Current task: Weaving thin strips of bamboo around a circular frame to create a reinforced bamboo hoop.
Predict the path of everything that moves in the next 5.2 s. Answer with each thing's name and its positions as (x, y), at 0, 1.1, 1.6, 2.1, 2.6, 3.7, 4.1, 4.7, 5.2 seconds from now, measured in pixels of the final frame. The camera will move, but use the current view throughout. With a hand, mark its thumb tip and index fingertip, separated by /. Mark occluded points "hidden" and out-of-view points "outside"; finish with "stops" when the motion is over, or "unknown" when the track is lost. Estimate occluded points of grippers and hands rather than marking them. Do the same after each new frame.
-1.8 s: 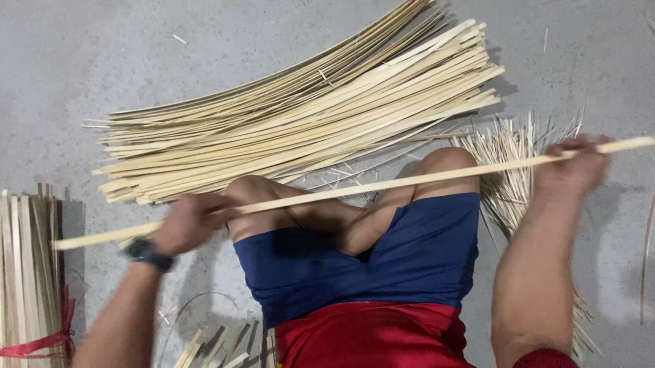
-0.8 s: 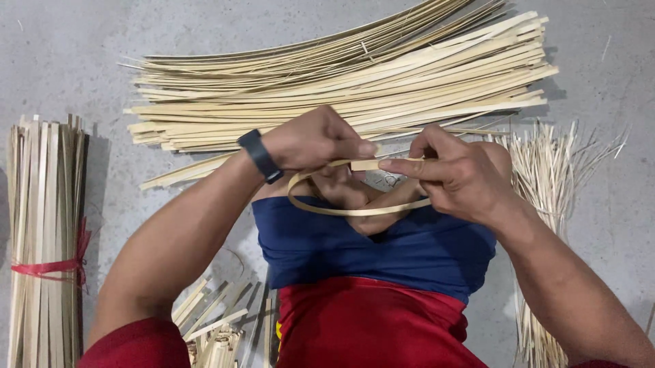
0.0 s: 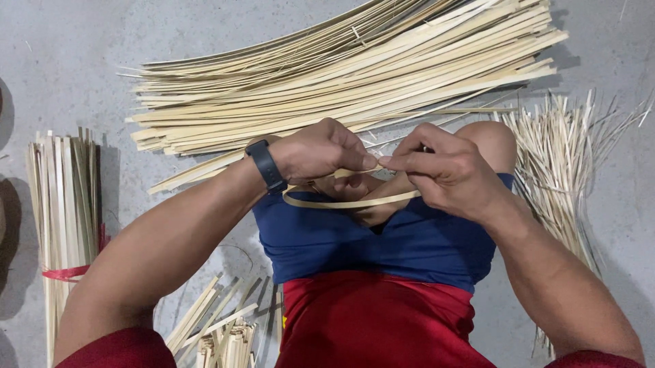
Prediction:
wide flat bamboo hoop strip: (360, 186) (367, 179) (302, 182) (337, 113) (323, 98) (316, 128) (312, 111) (304, 113) (307, 90)
thin bamboo binding strip: hidden outside (621, 178) (557, 126) (297, 112) (233, 112) (269, 131) (245, 127) (237, 118)
left hand: (376, 165)/(359, 176) (292, 156)/(298, 172) (237, 162)/(241, 172) (299, 126)/(306, 146) (304, 135)/(315, 137) (304, 138)/(313, 141) (291, 142)/(301, 147) (288, 136)/(298, 132) (283, 125)/(291, 139)
right hand: (409, 167)/(382, 162) (469, 145)/(465, 134) (607, 234)/(605, 226) (537, 151)/(541, 141) (336, 142)/(338, 142) (276, 81)/(279, 91) (351, 118)/(344, 116) (311, 126)/(313, 118) (320, 151)/(310, 155)

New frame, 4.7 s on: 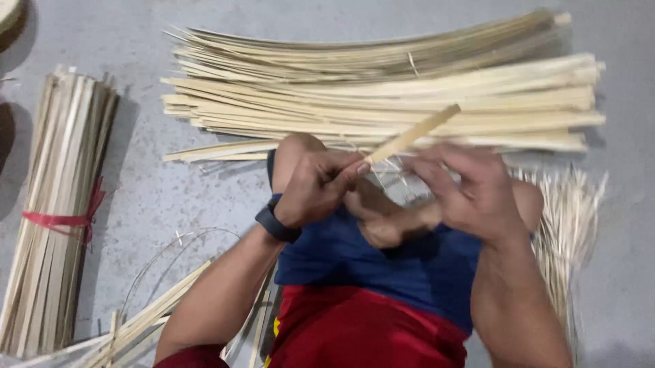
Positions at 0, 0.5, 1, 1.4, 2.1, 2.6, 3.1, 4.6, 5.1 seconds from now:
wide flat bamboo hoop strip: (387, 150) (393, 126) (407, 104) (424, 188) (446, 218) (443, 218) (441, 219) stops
thin bamboo binding strip: (381, 182) (398, 183) (405, 68) (492, 184) (545, 192) (543, 195) (508, 254) (469, 190) (489, 243)
left hand: (365, 169)/(372, 165) (359, 153)/(358, 167) (359, 134)/(358, 149) (379, 157)/(381, 174) (431, 202)/(425, 214) (427, 202)/(415, 217) (430, 203)/(426, 212) (434, 213)/(434, 224) (434, 210)/(424, 220)
right hand: (397, 170)/(394, 158) (412, 205)/(400, 205) (398, 103)/(400, 94) (536, 216)/(526, 207) (487, 215)/(467, 221) (479, 218)/(464, 229) (473, 285)/(466, 299) (446, 224)/(447, 211) (490, 259)/(468, 270)

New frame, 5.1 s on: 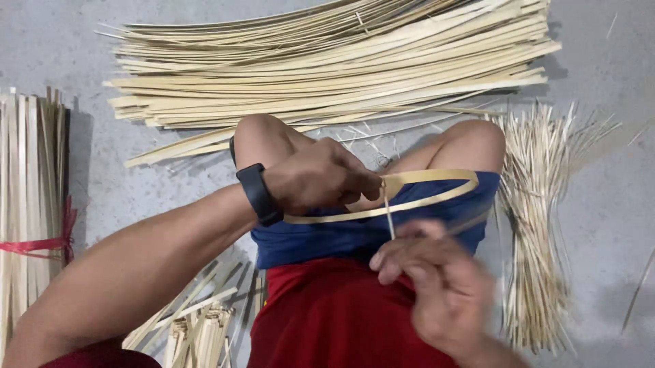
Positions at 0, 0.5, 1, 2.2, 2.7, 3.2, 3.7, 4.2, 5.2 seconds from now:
wide flat bamboo hoop strip: (381, 195) (373, 172) (372, 169) (371, 169) (369, 170) (371, 178) (367, 175) (370, 175) (354, 174)
thin bamboo binding strip: (390, 220) (375, 142) (439, 201) (389, 207) (395, 207) (376, 172) (342, 159) (375, 209) (339, 170)
left hand: (375, 186)/(370, 196) (355, 169)/(353, 174) (344, 165)/(353, 177) (356, 174)/(361, 188) (354, 175)/(362, 187) (357, 185)/(362, 197) (350, 179)/(355, 196) (355, 175)/(355, 192) (348, 168)/(340, 194)
right hand: (418, 230)/(403, 243) (398, 165)/(397, 163) (485, 231)/(480, 226) (410, 232)/(412, 249) (418, 234)/(416, 251) (380, 163)/(384, 167) (376, 164)/(375, 160) (401, 221)/(397, 236) (337, 144)/(340, 144)

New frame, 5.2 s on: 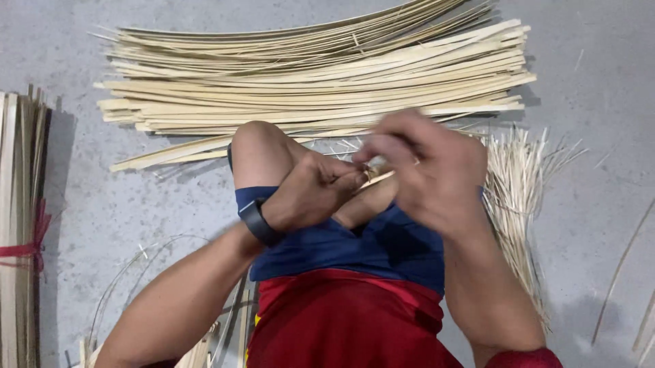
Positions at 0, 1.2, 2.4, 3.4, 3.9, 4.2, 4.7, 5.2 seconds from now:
wide flat bamboo hoop strip: (370, 179) (361, 133) (330, 176) (406, 189) (399, 186) (403, 187) (406, 188) (408, 188)
thin bamboo binding strip: (367, 171) (359, 167) (278, 165) (401, 182) hidden hidden hidden hidden
thin bamboo binding strip: hidden hidden (544, 187) (449, 212) (437, 217) (440, 215) (453, 212) (424, 160)
left hand: (366, 172)/(356, 197) (338, 154)/(347, 161) (265, 161)/(272, 174) (396, 179)/(401, 181) (400, 182)/(399, 187) (399, 179)/(400, 191) (389, 179)/(398, 181) (395, 179)/(403, 183)
right hand: (369, 146)/(368, 148) (366, 192)/(365, 192) (535, 180)/(534, 178) (430, 205)/(426, 211) (415, 208)/(410, 217) (424, 206)/(419, 219) (410, 178)/(403, 181) (465, 162)/(461, 171)

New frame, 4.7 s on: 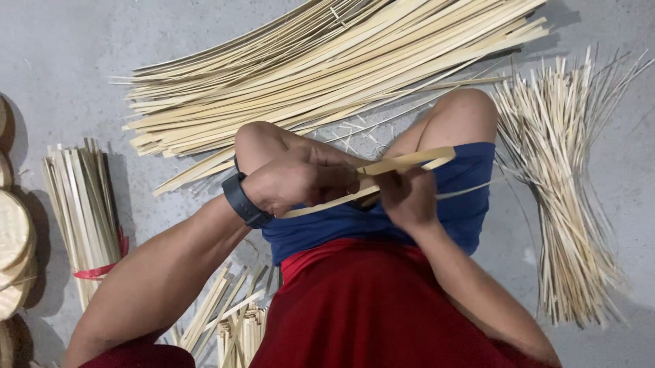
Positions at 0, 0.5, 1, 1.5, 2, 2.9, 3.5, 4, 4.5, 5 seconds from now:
wide flat bamboo hoop strip: (366, 182) (369, 182) (356, 180) (366, 166) (345, 125) (342, 116) (376, 143) (309, 122) (289, 100) (321, 191)
thin bamboo binding strip: (430, 195) (361, 155) (371, 210) (327, 67) (262, 214) (280, 132) (311, 116) (309, 154) (279, 152) (307, 135)
left hand: (344, 178)/(357, 177) (351, 176)/(364, 177) (351, 171)/(355, 180) (347, 180)/(349, 190) (307, 166)/(314, 169) (336, 162)/(339, 164) (345, 172)/(357, 168) (291, 145)/(285, 125) (250, 168)/(255, 154) (285, 137)/(293, 132)
right hand: (372, 169)/(370, 172) (402, 148)/(408, 156) (394, 227)/(386, 227) (316, 90)/(308, 107) (291, 188)/(292, 200) (318, 169)/(327, 157) (327, 104)/(324, 120) (312, 160)/(304, 156) (272, 155)/(277, 170) (315, 149)/(309, 154)

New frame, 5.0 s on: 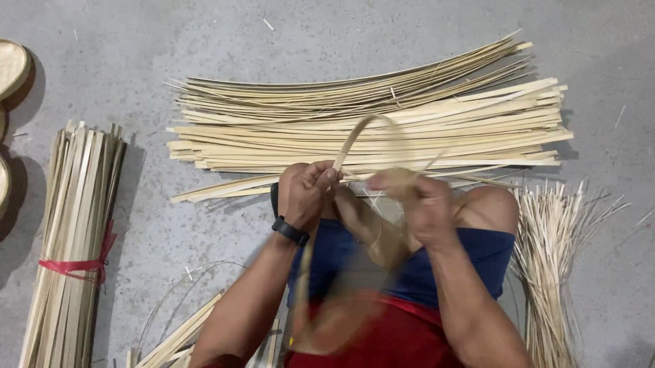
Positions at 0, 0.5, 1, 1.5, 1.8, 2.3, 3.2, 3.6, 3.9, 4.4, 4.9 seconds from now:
wide flat bamboo hoop strip: (350, 230) (328, 246) (325, 235) (396, 182) (398, 190) (393, 181) (327, 69) (428, 229) (418, 236) (428, 230) (407, 146)
thin bamboo binding strip: (379, 178) (399, 184) (377, 183) (422, 218) (385, 227) (385, 248) (602, 220) (377, 146) (374, 154) (384, 154) hidden
left hand: (333, 172)/(340, 170) (357, 182)/(363, 189) (378, 162)/(374, 182) (380, 150)/(385, 145) (379, 160)/(387, 151) (379, 147)/(385, 145) (365, 129)/(369, 120) (384, 146)/(391, 152) (385, 119)/(389, 185) (378, 109)/(384, 172) (307, 100)/(337, 129)
right hand: (383, 192)/(374, 194) (385, 173)/(388, 171) (380, 189)/(382, 189) (442, 167)/(423, 180) (384, 186)/(385, 209) (383, 274)/(406, 299) (573, 210)/(550, 227) (408, 175)/(429, 130) (384, 177)/(414, 163) (385, 171)/(414, 157) (516, 114)/(475, 116)

